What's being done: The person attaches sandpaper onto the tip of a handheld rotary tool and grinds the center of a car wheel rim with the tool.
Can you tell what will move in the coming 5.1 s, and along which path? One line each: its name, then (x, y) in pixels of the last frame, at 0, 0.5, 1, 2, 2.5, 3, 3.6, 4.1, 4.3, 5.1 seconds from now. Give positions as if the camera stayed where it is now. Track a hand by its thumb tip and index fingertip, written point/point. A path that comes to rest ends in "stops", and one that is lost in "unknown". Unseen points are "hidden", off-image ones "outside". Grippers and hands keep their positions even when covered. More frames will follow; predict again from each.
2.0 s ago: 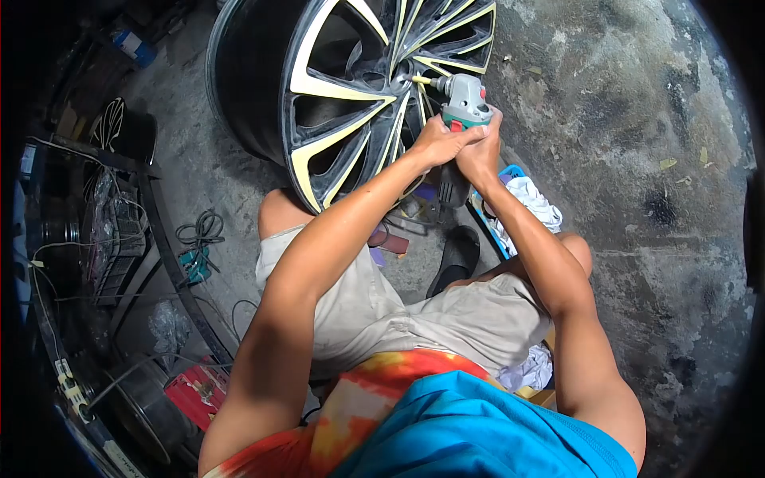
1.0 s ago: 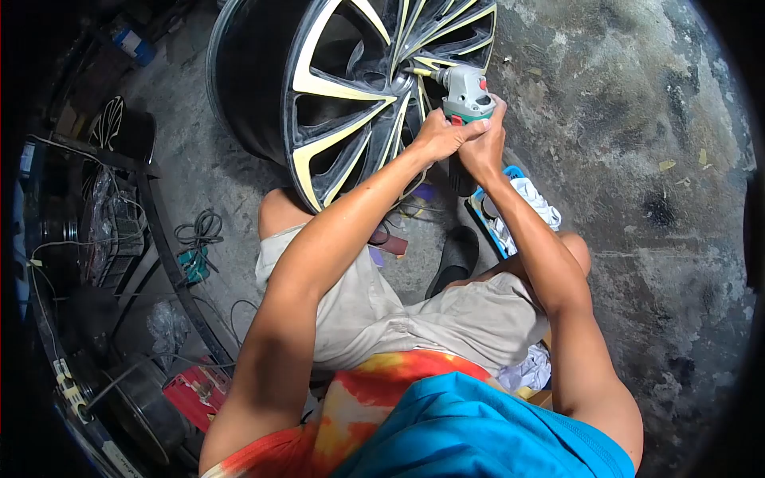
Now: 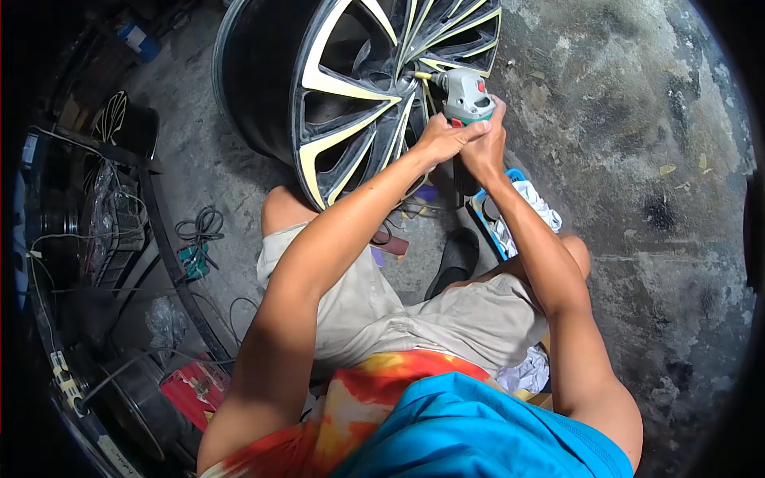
teal and grey angle grinder: (466, 119) (467, 123) (465, 127) (462, 132) (459, 138) (455, 142) (453, 145) (450, 147) (459, 135) (467, 120)
left hand: (490, 125)/(478, 121) (487, 131)/(473, 121) (488, 134)/(474, 125) (482, 137)/(466, 134) (480, 141)/(462, 139) (482, 141)/(449, 147) (485, 144)/(436, 149) (484, 148)/(435, 151) (483, 138)/(447, 144) (488, 126)/(475, 121)
right hand: (454, 121)/(489, 96) (454, 124)/(489, 101) (453, 126)/(488, 104) (454, 129)/(483, 111) (450, 135)/(477, 118) (445, 136)/(471, 126) (440, 137)/(463, 129) (437, 143)/(459, 134) (446, 131)/(479, 119) (458, 118)/(490, 97)

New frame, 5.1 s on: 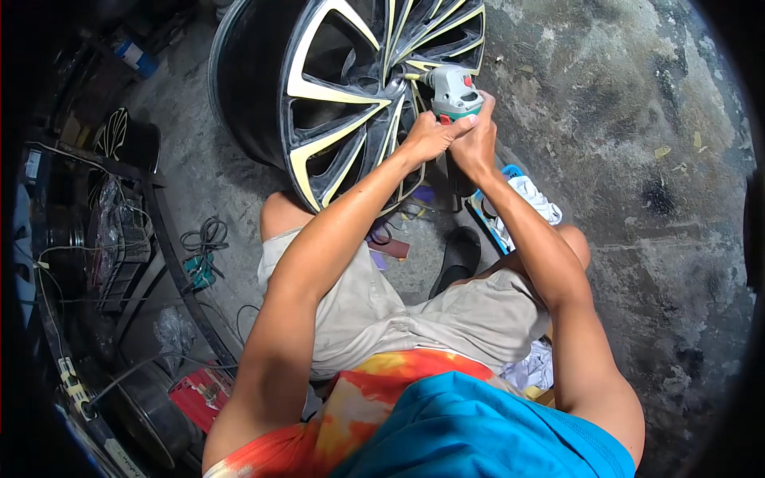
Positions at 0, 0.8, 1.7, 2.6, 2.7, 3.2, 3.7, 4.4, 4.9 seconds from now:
teal and grey angle grinder: (455, 117) (456, 116) (563, 144) (611, 180) (622, 189) (626, 168) (603, 160) (641, 184) (633, 175)
black and yellow wheel rim: (353, 82) (353, 82) (381, 85) (370, 79) (371, 77) (353, 92) (363, 97) (376, 94) (357, 97)
left hand: (476, 121)/(464, 118) (476, 119)/(464, 121) outside outside outside outside outside outside outside
right hand: (447, 116)/(476, 93) (450, 115)/(479, 96) (555, 120)/(570, 113) (617, 150)/(616, 138) (636, 158)/(630, 144) (653, 144)/(634, 122) (621, 128)/(607, 117) (663, 161)/(648, 145) (662, 147)/(647, 128)

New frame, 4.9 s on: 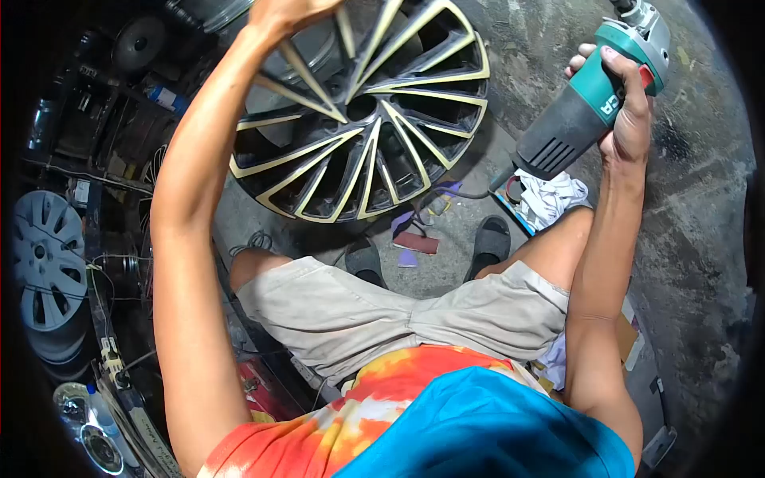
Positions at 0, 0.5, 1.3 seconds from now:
teal and grey angle grinder: (594, 98) (542, 84) (589, 109)
black and yellow wheel rim: (356, 105) (311, 94) (367, 77)
left hand: outside (242, 2)/(219, 19) outside
right hand: (609, 54)/(593, 45) (538, 45)/(533, 44) (590, 71)/(578, 68)

